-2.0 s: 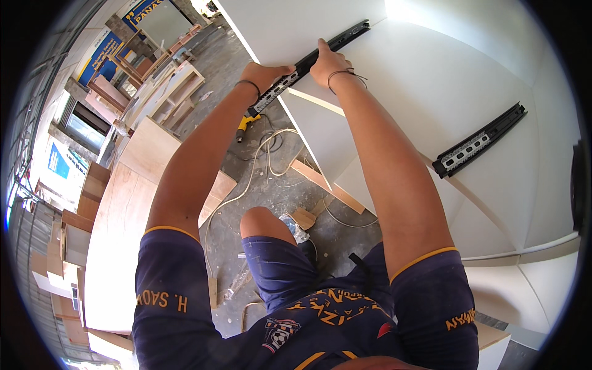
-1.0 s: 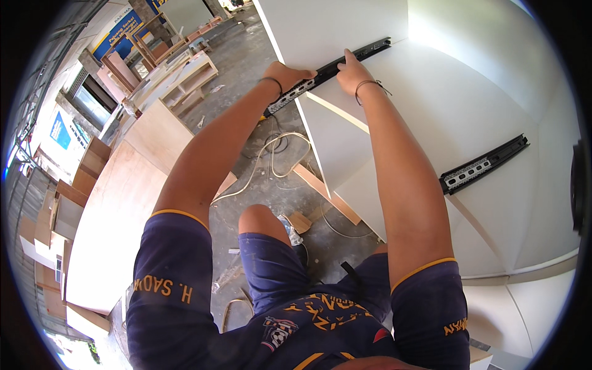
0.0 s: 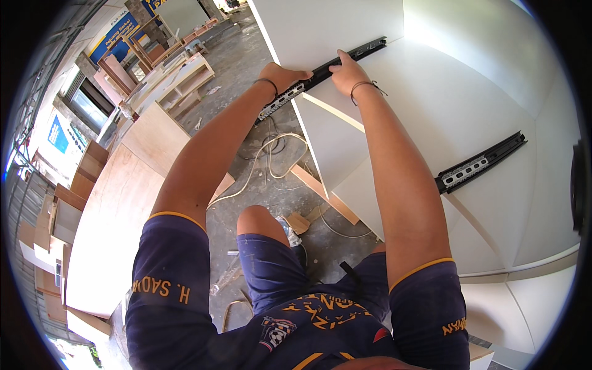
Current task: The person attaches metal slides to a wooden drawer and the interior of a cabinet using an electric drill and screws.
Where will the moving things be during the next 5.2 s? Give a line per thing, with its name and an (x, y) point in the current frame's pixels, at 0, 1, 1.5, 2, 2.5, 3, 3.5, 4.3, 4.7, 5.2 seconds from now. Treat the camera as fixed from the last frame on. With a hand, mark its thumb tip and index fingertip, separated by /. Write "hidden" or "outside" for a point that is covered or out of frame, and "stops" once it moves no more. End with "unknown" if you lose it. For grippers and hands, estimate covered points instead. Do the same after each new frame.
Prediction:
black and green cordless drill: hidden (403, 213) (403, 213) (404, 213) (342, 216) (337, 149) (317, 131) stops
right hand: (336, 74)/(340, 53) (320, 177)/(314, 161) (409, 233)/(421, 230) (395, 213)/(402, 209) (344, 216)/(345, 202) (340, 123)/(338, 116) (322, 102)/(324, 101) stops

